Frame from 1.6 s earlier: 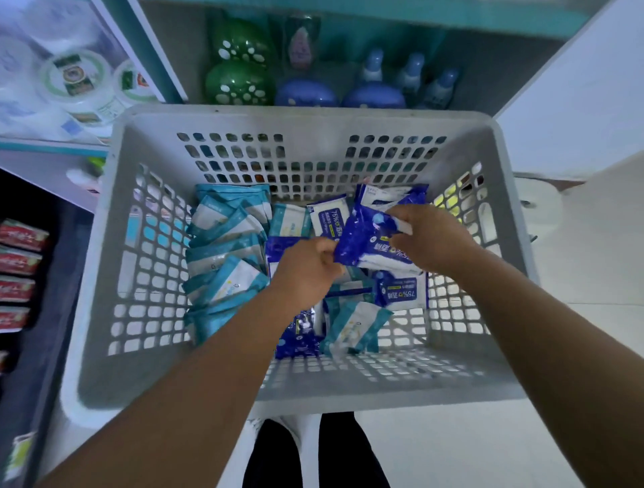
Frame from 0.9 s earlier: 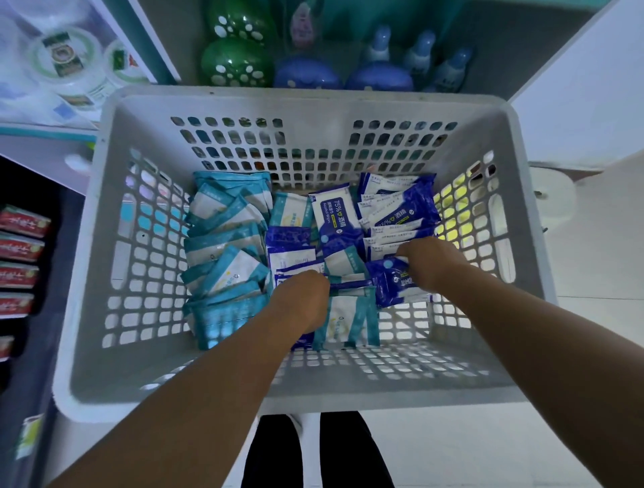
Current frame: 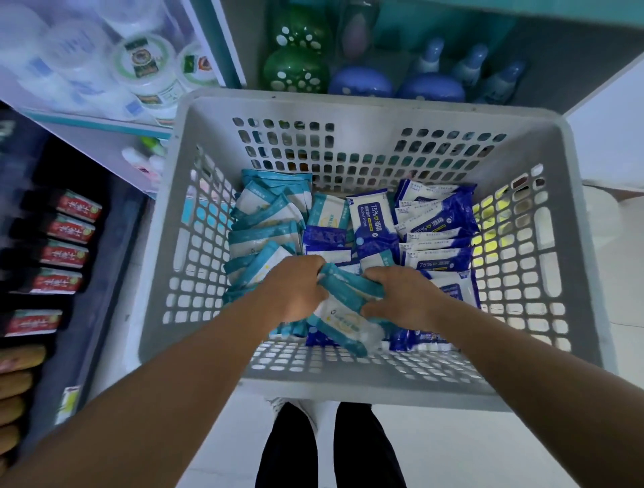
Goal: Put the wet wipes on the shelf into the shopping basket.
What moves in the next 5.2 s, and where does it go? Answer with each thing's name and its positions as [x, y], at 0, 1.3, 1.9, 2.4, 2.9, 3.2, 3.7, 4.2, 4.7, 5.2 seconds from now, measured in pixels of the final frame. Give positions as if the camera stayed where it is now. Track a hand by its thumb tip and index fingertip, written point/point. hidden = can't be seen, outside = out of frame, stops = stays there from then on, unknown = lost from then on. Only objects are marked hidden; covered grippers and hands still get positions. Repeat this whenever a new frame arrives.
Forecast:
light blue wet wipes pack: [344, 317] [257, 288] stops
dark blue alcohol wipes pack: hidden [337, 318] [343, 303] [406, 310] [432, 315] [433, 326] stops
dark blue alcohol wipes pack: hidden [380, 326] [413, 304] [443, 336] [443, 336] hidden hidden hidden hidden hidden
light blue wet wipes pack: hidden hidden hidden hidden [386, 312] [386, 312] [365, 312] [362, 312] [344, 295] [320, 295]
light blue wet wipes pack: hidden [379, 266] [379, 266] [379, 266] [379, 266] [379, 266] [379, 266] [370, 273] [382, 259] [349, 262]
left hand: [323, 286]/[322, 285] [329, 289]/[338, 267] [327, 290]/[337, 270] [388, 315]/[386, 295] [368, 305]/[382, 271] [370, 305]/[376, 280] [338, 295]/[346, 284] [341, 292]/[338, 291] [312, 275]/[308, 277] [279, 278]/[280, 280]
right hand: [362, 308]/[363, 294] [392, 307]/[375, 292] [437, 287]/[433, 277] [427, 314]/[413, 290] [446, 301]/[423, 279] [448, 297]/[444, 284] [396, 286]/[392, 253] [380, 296]/[378, 266] [391, 244]/[396, 228] [352, 277]/[354, 254]

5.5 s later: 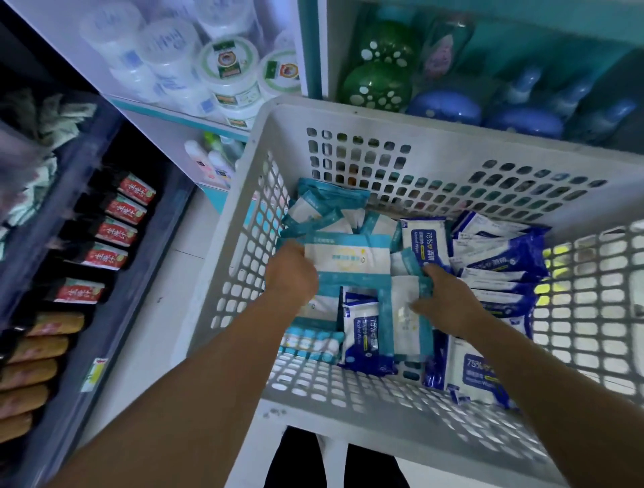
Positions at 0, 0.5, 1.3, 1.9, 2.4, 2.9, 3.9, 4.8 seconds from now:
light blue wet wipes pack: [347, 257] [321, 216] stops
light blue wet wipes pack: [408, 267] [383, 242] [326, 232] [316, 242] stops
dark blue alcohol wipes pack: [364, 337] [364, 337] [364, 337] [376, 339] [428, 329] [483, 365] [463, 365] [463, 365]
dark blue and white wipes pack: hidden [367, 287] [367, 287] [367, 287] [367, 287] [375, 333] [477, 298] [519, 298]
left hand: [302, 259]/[305, 258] [309, 271]/[338, 222] [311, 262]/[335, 228] [337, 309]/[364, 271] [367, 325]/[368, 293] [367, 322]/[378, 283] [450, 288]/[444, 281] [366, 291]/[383, 253]
right hand: [411, 300]/[417, 273] [390, 228]/[388, 200] [359, 245]/[359, 212] [381, 323]/[373, 302] [452, 311]/[457, 283] [525, 358]/[528, 360] [506, 294]/[497, 277] [420, 289]/[422, 245]

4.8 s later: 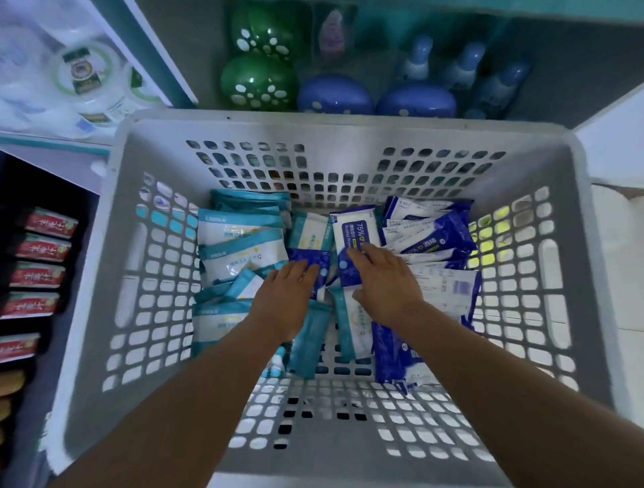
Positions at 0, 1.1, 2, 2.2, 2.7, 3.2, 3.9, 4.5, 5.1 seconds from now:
dark blue alcohol wipes pack: [355, 236] [321, 230] [404, 227] [418, 239] [426, 241] stops
dark blue alcohol wipes pack: [310, 266] [310, 266] hidden hidden [338, 277] [342, 280] [341, 310] [341, 310] [334, 301]
light blue wet wipes pack: [310, 337] [310, 337] [310, 337] [310, 337] [310, 337] [310, 337] [281, 269] [224, 284] [232, 278]
light blue wet wipes pack: [354, 324] [354, 324] [354, 324] [354, 324] [354, 324] [354, 324] [324, 288] [246, 298] [228, 314]
left hand: [302, 299]/[315, 255] [297, 272]/[302, 257] [375, 217]/[383, 208] [401, 250]/[402, 230] [296, 311]/[314, 281] [292, 320]/[313, 283] [268, 271]/[261, 268] [216, 324]/[247, 269] [248, 308]/[264, 276]
right hand: [354, 286]/[351, 240] [344, 238]/[343, 230] [415, 245]/[417, 198] [437, 255]/[425, 212] [374, 305]/[356, 262] [358, 307]/[339, 274] [351, 249]/[357, 252] [268, 288]/[275, 271] [326, 294]/[314, 252]

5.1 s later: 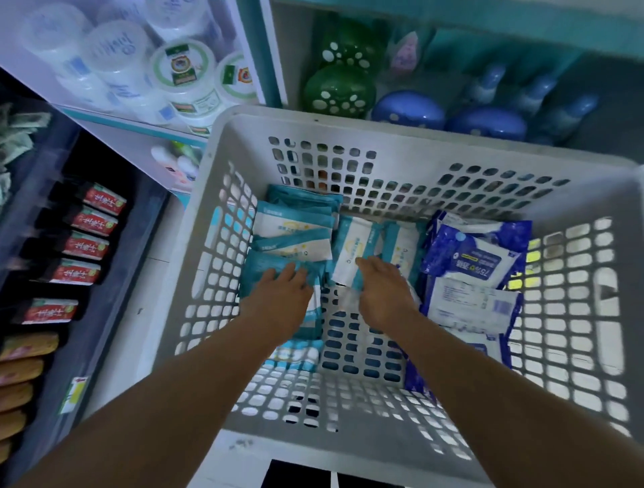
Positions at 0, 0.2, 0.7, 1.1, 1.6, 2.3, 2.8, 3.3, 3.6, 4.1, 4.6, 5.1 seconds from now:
dark blue alcohol wipes pack: [383, 302] [379, 300] [387, 305] [452, 288] [470, 296] [480, 302] stops
light blue wet wipes pack: [353, 251] [353, 251] [353, 251] [353, 251] [353, 251] [353, 251] [353, 251] [367, 248] [369, 253] [375, 259] [342, 231] [300, 236]
light blue wet wipes pack: hidden hidden hidden hidden hidden hidden hidden [371, 308] [371, 308] [364, 315] [373, 268] [326, 191]
left hand: [296, 298]/[311, 271] [320, 306]/[340, 270] [346, 310]/[358, 269] [411, 290]/[408, 249] [437, 320]/[424, 259] [370, 287]/[358, 242] [354, 284]/[354, 245] [365, 274]/[348, 226] [364, 271]/[343, 251] [370, 270]/[351, 249] [318, 223]/[319, 216] [272, 233]/[284, 198]
right hand: [367, 295]/[359, 254] [390, 302]/[375, 270] [384, 283]/[374, 269] [477, 274]/[479, 265] [452, 312]/[447, 254] [398, 286]/[398, 238] [376, 285]/[383, 247] [386, 288]/[396, 239] [390, 284]/[394, 252] [389, 291]/[391, 277] [402, 266]/[398, 255] [349, 198]/[346, 198]

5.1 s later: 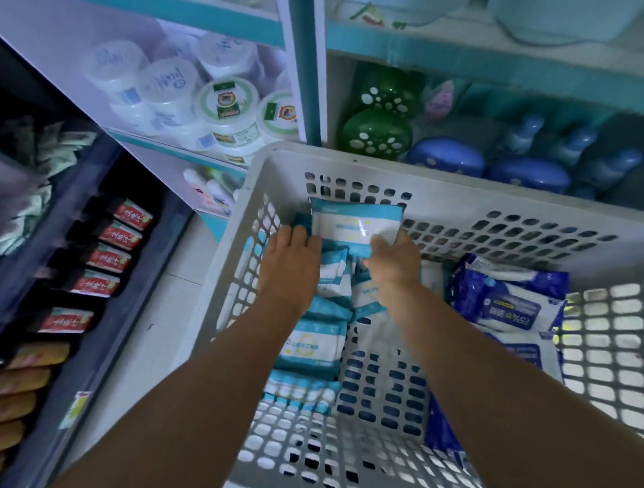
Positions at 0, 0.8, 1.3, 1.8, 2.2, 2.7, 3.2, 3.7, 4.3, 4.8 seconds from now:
light blue wet wipes pack: [327, 272] [306, 273] [306, 273] [306, 273] [306, 273] [306, 273] hidden hidden hidden hidden
light blue wet wipes pack: [355, 226] [323, 236] [323, 236] [323, 236] [323, 236] [323, 236] [323, 236] hidden hidden hidden
light blue wet wipes pack: [433, 277] [433, 277] [433, 277] [403, 277] [422, 274] [390, 279] [362, 264] [319, 242] [337, 254] [385, 231]
light blue wet wipes pack: [366, 295] [366, 295] [366, 295] [358, 292] [351, 289] [342, 286] [331, 296] [325, 293] [305, 244] [351, 296]
left hand: [298, 265]/[313, 231] [383, 298]/[395, 268] [376, 296]/[383, 268] [369, 312]/[364, 280] [407, 317]/[388, 250] [340, 312]/[328, 249] [302, 286]/[316, 259] [292, 286]/[304, 232] [295, 291]/[307, 244] [310, 286]/[311, 252]
right hand: [378, 235]/[374, 234] [394, 315]/[417, 277] [401, 311]/[433, 279] [388, 303]/[415, 289] [416, 291]/[424, 280] [401, 288]/[396, 279] [388, 266]/[380, 252] [333, 252]/[322, 205] [345, 274]/[351, 254] [400, 259]/[396, 229]

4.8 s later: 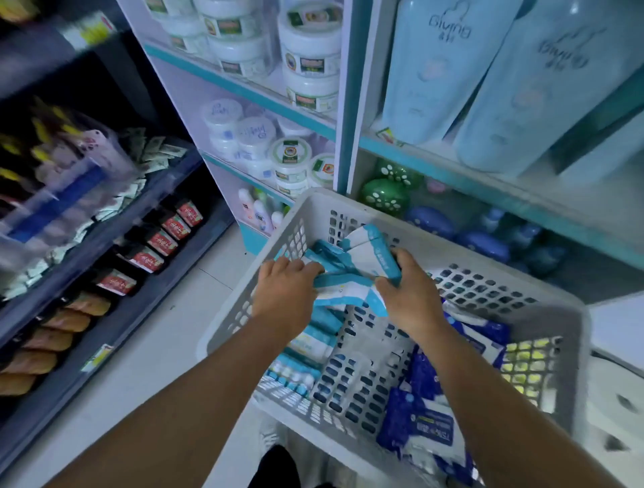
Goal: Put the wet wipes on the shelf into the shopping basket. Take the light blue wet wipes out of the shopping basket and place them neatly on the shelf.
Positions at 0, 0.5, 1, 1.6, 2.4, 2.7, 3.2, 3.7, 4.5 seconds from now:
light blue wet wipes pack: [370, 254] [93, 172] hidden hidden hidden hidden hidden hidden hidden
light blue wet wipes pack: [342, 291] [114, 266] hidden hidden hidden hidden hidden hidden hidden
left hand: [318, 279]/[324, 259] [71, 282]/[86, 234] unknown
right hand: [379, 276]/[380, 257] [198, 212]/[200, 153] unknown

